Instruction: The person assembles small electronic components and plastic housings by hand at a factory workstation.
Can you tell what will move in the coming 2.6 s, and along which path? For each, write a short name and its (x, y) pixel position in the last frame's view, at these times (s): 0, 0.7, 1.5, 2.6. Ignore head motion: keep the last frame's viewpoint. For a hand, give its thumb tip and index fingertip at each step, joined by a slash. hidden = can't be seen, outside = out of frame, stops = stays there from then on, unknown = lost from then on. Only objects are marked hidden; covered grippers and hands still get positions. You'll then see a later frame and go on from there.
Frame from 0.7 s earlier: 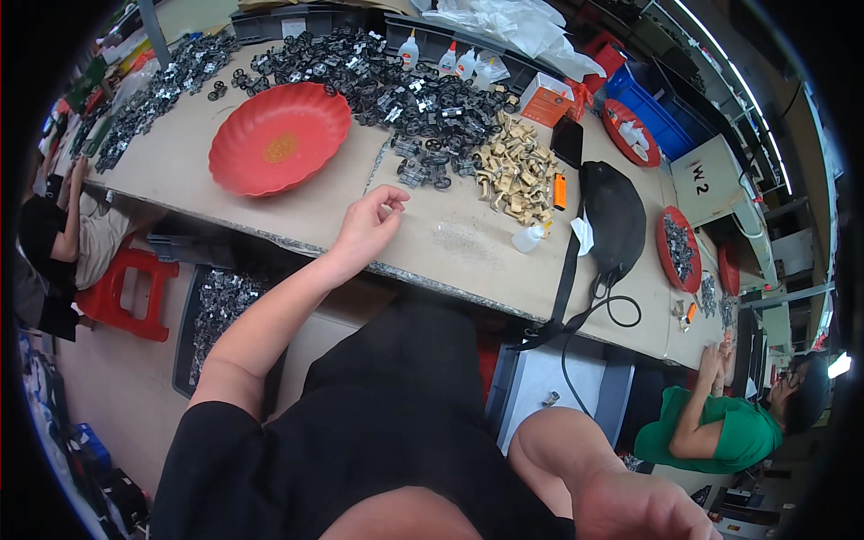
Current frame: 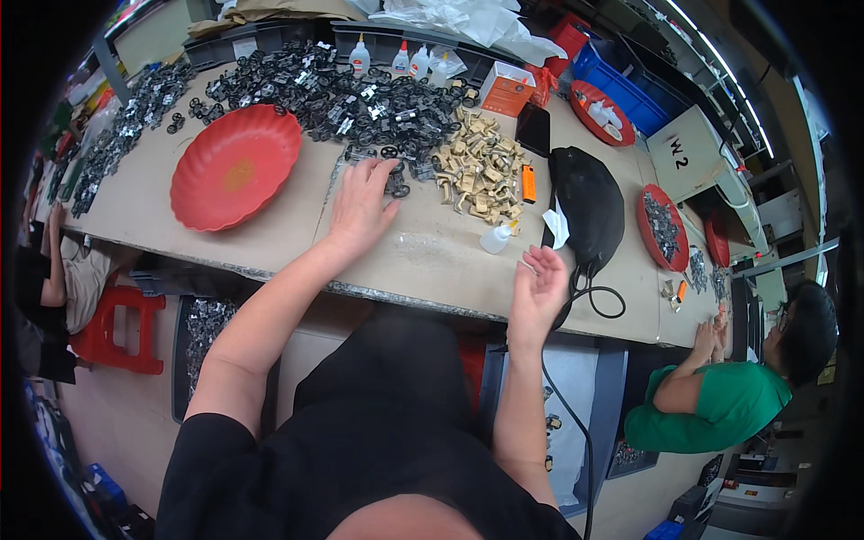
small white glue bottle with yellow nozzle: (495, 239) (501, 237) (315, 338) (331, 347)
orange lighter: (528, 184) (528, 184) (418, 295) hidden
left hand: (393, 200)/(396, 168) (502, 262)/(501, 230) (335, 349)/(328, 335) (348, 356)/(340, 345)
right hand: (524, 269)/(545, 249) (549, 204)/(549, 194) (421, 313)/(415, 284) (350, 311)/(365, 313)

